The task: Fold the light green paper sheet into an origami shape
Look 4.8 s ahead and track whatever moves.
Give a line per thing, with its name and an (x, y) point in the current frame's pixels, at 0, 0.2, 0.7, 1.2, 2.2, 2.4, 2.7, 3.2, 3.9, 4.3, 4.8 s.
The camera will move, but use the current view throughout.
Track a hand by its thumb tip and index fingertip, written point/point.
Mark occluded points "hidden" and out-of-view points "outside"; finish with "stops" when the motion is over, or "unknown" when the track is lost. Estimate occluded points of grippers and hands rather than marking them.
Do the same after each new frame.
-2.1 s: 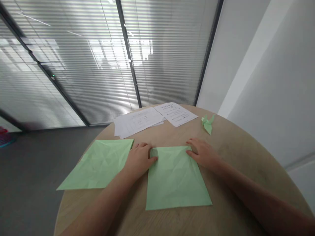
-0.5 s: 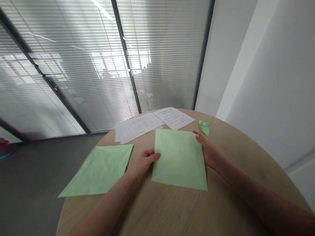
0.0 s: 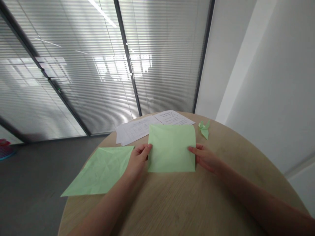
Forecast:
light green paper sheet: (172, 149) (171, 143) (171, 153) (174, 149) (173, 166) (175, 167) (174, 167) (177, 165) (174, 164) (175, 167) (175, 174)
left hand: (153, 145)/(153, 150) (152, 144)/(151, 149) (151, 143)/(150, 152) (151, 145)/(150, 148) (155, 156)/(154, 146) (165, 163)/(167, 152) (171, 171)/(170, 156) (167, 167)/(164, 154) (157, 160)/(155, 153) (171, 162)/(164, 155) (174, 167)/(167, 162)
right hand: (188, 148)/(184, 149) (191, 143)/(187, 144) (190, 143)/(191, 150) (190, 143)/(190, 142) (188, 153)/(185, 145) (182, 158)/(177, 149) (175, 169)/(171, 155) (188, 163)/(184, 152) (192, 156)/(189, 150) (189, 148)/(186, 150) (188, 167)/(188, 160)

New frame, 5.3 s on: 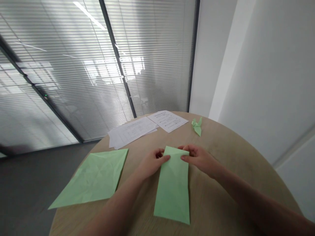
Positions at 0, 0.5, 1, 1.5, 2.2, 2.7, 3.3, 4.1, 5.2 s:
light green paper sheet: (174, 184) (174, 153) (177, 156) (176, 153) (178, 154) (177, 159) (178, 164) (174, 161) (173, 159)
left hand: (171, 156)/(171, 155) (164, 158)/(177, 159) (157, 146)/(151, 128) (157, 142)/(154, 149) (154, 140)/(148, 150) (156, 150)/(152, 158) (162, 160)/(168, 157) (173, 168)/(170, 153) (159, 171)/(165, 163)
right hand: (180, 158)/(184, 157) (196, 137)/(182, 151) (190, 159)/(188, 160) (192, 145)/(192, 148) (195, 143)/(195, 147) (187, 148)/(189, 154) (187, 152)/(188, 153) (179, 163)/(176, 152) (183, 159)/(180, 147)

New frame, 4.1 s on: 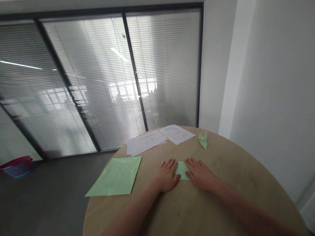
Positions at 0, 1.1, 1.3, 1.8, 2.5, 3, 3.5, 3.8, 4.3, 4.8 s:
light green paper sheet: (182, 170) (181, 168) (181, 169) (181, 166) (183, 174) (180, 188) (176, 189) (177, 190) (177, 191) (179, 164)
left hand: (180, 176)/(178, 162) (168, 177)/(174, 171) (171, 180)/(174, 172) (170, 174)/(170, 178) (174, 169)/(173, 175) (179, 175)/(176, 184) (174, 170)/(173, 174) (174, 170)/(172, 175) (175, 171)/(173, 180) (168, 160)/(168, 161)
right hand: (186, 172)/(184, 163) (190, 168)/(188, 158) (193, 176)/(188, 164) (193, 175)/(186, 165) (192, 160)/(189, 161) (189, 176)/(185, 170) (195, 176)/(184, 175) (196, 176)/(185, 179) (191, 178)/(185, 170) (193, 164)/(193, 166)

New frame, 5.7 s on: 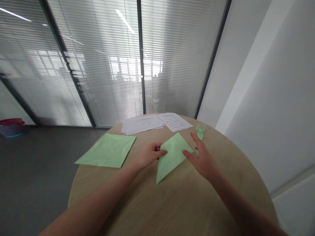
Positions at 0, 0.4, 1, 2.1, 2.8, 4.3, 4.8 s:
light green paper sheet: (173, 155) (174, 158) (172, 163) (170, 176) (171, 174) (176, 165) (177, 167)
left hand: (169, 153)/(170, 153) (169, 152)/(170, 152) (168, 146)/(167, 153) (168, 164)/(169, 165) (167, 165)/(166, 168) (165, 164)/(165, 164) (165, 164)/(165, 165)
right hand: (184, 150)/(188, 136) (182, 154)/(184, 153) (191, 163)/(179, 161) (178, 167)/(172, 164) (196, 171)/(195, 177) (177, 178)/(174, 184) (195, 196)/(192, 204)

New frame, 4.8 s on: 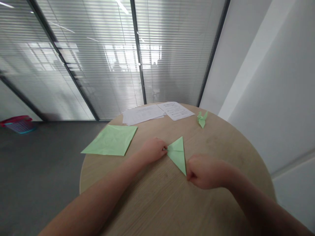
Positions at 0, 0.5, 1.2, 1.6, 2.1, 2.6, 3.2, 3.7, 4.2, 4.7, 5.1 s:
light green paper sheet: (178, 153) (177, 153) (178, 152) (174, 151) (174, 141) (179, 146) (181, 146) (177, 145) (177, 144) (178, 144) (177, 137)
left hand: (165, 151)/(166, 152) (165, 151)/(168, 154) (165, 149)/(170, 146) (164, 144)/(166, 147) (164, 135)/(164, 138) (166, 139)/(168, 139) (178, 149)/(178, 136) (169, 142)/(175, 133) (168, 144)/(172, 136) (171, 141)/(171, 133) (169, 136)/(168, 129)
right hand: (194, 178)/(191, 185) (191, 149)/(186, 149) (180, 144)/(176, 143) (181, 141)/(180, 140) (179, 138)/(175, 137) unknown

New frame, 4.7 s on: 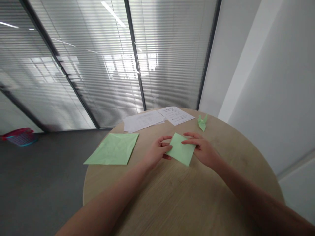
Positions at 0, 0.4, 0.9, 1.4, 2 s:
light green paper sheet: (181, 149) (180, 142) (179, 148) (175, 148) (173, 141)
left hand: (174, 146)/(173, 139) (171, 142)/(170, 135) (173, 142)/(174, 146) (166, 137)/(166, 142) (168, 139)/(169, 142)
right hand: (190, 147)/(182, 142) (186, 141)/(184, 134) (181, 155)/(179, 152) (181, 159)/(180, 158) (182, 152)/(179, 146)

